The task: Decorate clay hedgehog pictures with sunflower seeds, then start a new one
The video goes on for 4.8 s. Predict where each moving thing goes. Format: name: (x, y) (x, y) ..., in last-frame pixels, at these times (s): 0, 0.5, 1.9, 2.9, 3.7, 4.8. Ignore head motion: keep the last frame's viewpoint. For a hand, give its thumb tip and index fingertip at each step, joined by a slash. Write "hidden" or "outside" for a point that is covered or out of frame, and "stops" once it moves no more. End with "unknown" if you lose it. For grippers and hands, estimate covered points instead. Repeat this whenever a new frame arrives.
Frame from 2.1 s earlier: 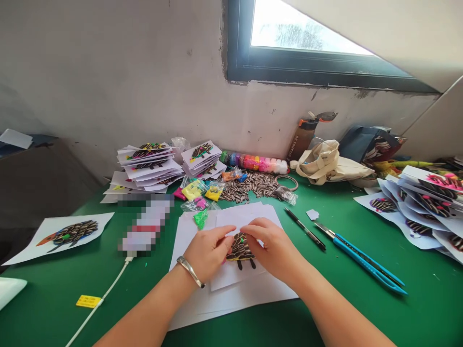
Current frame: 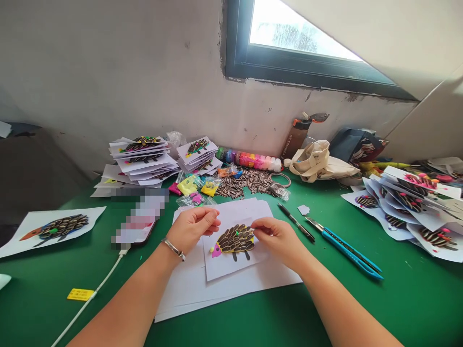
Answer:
left hand: (220, 211)/(220, 215) (224, 214)/(221, 217) (223, 217)/(222, 218) (222, 218)/(222, 219) (223, 220)/(223, 221) (239, 247)/(245, 238)
right hand: (257, 230)/(251, 230) (257, 234)/(248, 234) (256, 237)/(246, 238) (254, 240)/(248, 248) (253, 239)/(248, 241) (250, 240)/(241, 243)

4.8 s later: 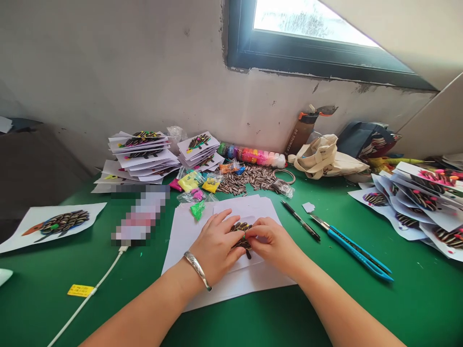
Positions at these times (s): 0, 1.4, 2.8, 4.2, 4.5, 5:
small plastic bag of pink clay: (197, 195) (197, 195) (197, 195) (196, 194) (199, 181) (241, 220)
left hand: (240, 246)/(247, 237) (240, 237)/(248, 234) (223, 217)/(228, 217) (190, 197)/(190, 189) (192, 188)/(191, 179) (239, 215)/(237, 210)
right hand: (252, 238)/(242, 241) (257, 235)/(246, 236) (249, 236)/(244, 239) (261, 224)/(254, 228) (262, 220)/(254, 223) (245, 211)/(235, 210)

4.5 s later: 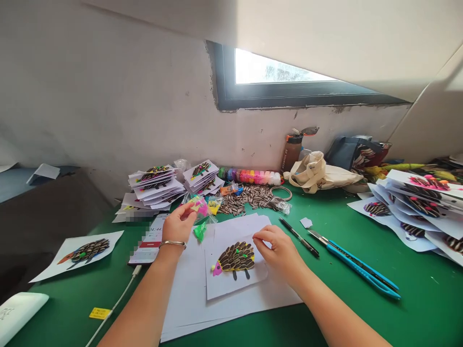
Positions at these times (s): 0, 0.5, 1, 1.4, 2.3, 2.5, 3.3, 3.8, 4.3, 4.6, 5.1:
small plastic bag of pink clay: (201, 206) (235, 240) (236, 244) (236, 246) (235, 248) (235, 249) (235, 251) (233, 252) (236, 258) (234, 258) (230, 253)
left hand: (195, 213)/(194, 205) (232, 235)/(233, 230) (235, 237)/(236, 237) (235, 238)/(235, 238) (236, 240)/(236, 241) (238, 240)/(239, 244) (237, 237)/(237, 239) (237, 235)/(239, 243) (243, 241)/(245, 248) (244, 241)/(243, 251) (238, 238)/(238, 243)
right hand: (256, 238)/(251, 242) (236, 231)/(229, 231) (240, 234)/(233, 240) (241, 239)/(237, 248) (241, 247)/(235, 250) (240, 247)/(236, 254) (240, 249)/(240, 255) (241, 245)/(238, 240) (245, 245)/(239, 247) (247, 246)/(240, 247) (243, 240)/(242, 242)

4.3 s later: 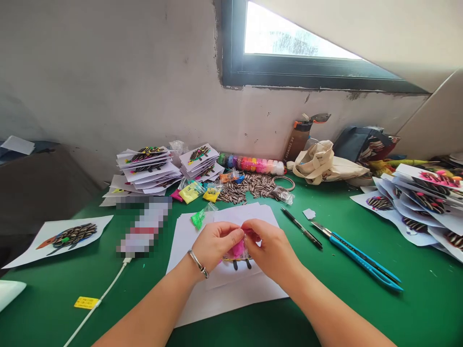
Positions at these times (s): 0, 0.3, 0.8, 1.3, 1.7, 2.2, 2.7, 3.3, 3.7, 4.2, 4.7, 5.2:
small plastic bag of pink clay: (238, 248) (237, 248) (233, 243) (232, 243) (231, 241) (224, 234) (223, 232) (222, 231) (217, 230) stops
left hand: (247, 231)/(248, 238) (248, 231)/(246, 241) (242, 227)/(240, 232) (243, 228)/(241, 232) (240, 226)/(239, 229) (233, 219)/(231, 221) (231, 218)/(230, 221) (231, 217)/(229, 220) (227, 215)/(225, 219) stops
right hand: (248, 235)/(242, 237) (250, 236)/(243, 237) (247, 230)/(245, 232) (248, 228)/(245, 226) (250, 226)/(255, 231) (255, 221)/(256, 228) (255, 223)/(253, 224) (256, 223)/(251, 226) (255, 231)/(251, 233) (258, 242)/(251, 243) (258, 242)/(252, 243) (258, 245)/(250, 248)

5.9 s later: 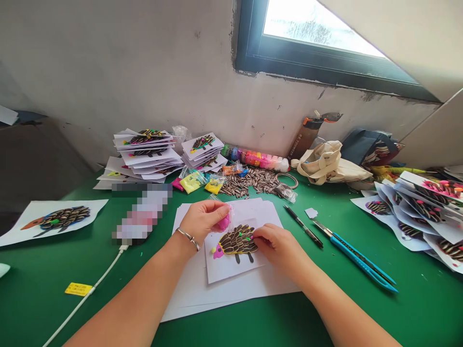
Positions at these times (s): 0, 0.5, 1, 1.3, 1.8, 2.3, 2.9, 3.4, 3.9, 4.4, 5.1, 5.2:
hedgehog picture with pink clay face: (237, 244) (237, 244) (237, 244) (236, 244) (240, 233) (235, 188) (203, 140) (203, 135) stops
small plastic bag of pink clay: (224, 221) (223, 220) (221, 220) (217, 217) (206, 208) (192, 201) (197, 205) (208, 211) (232, 226) (235, 222) (233, 230) (227, 222)
left hand: (234, 207)/(230, 209) (234, 207)/(230, 210) (231, 205)/(228, 212) (226, 202)/(224, 207) (212, 195)/(209, 199) (192, 188)/(191, 189) (197, 189)/(197, 198) (212, 194)/(213, 203) (238, 207)/(237, 220) (236, 208)/(237, 217) (241, 215)/(241, 225) (232, 207)/(232, 216)
right hand: (259, 238)/(253, 243) (260, 237)/(252, 241) (263, 231)/(259, 234) (260, 228)/(254, 220) (261, 214)/(259, 216) (250, 173)/(253, 174) (213, 122)/(213, 123) (226, 175)/(225, 187) (241, 215)/(241, 224) (243, 222)/(238, 229) (242, 224)/(241, 239) (245, 221)/(242, 232)

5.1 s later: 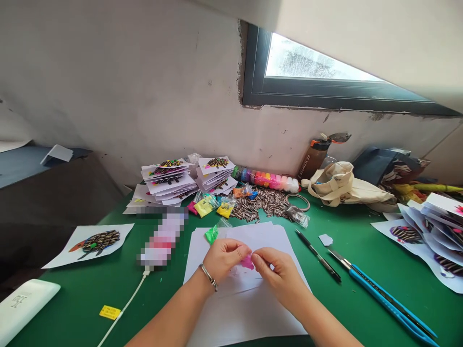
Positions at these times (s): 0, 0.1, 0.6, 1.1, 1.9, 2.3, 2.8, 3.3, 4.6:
small plastic bag of pink clay: (246, 260) (240, 252) (217, 231) (223, 234) (247, 253) (219, 228) (216, 231) stops
black pen: (318, 255) (318, 255) (318, 255) (318, 255) (318, 255) (318, 255) (307, 238) (273, 242) (282, 262)
small blank white paper sheet: (250, 272) (250, 272) (254, 255) (251, 263) (250, 272) (250, 272) (250, 272) (251, 264) (257, 268)
left hand: (253, 247)/(253, 256) (244, 238)/(245, 246) (219, 220)/(220, 225) (224, 220)/(227, 228) (247, 238)/(248, 249) (220, 220)/(221, 228) (232, 236)/(233, 226) (260, 296)/(266, 265) (264, 297)/(264, 260)
right hand: (254, 255)/(253, 270) (257, 251)/(255, 262) (245, 287)/(231, 274) (247, 275)/(239, 267) (256, 250)/(254, 264) (281, 243)/(278, 247) (313, 244)/(309, 244) (280, 238)/(275, 229) (270, 252)/(263, 248)

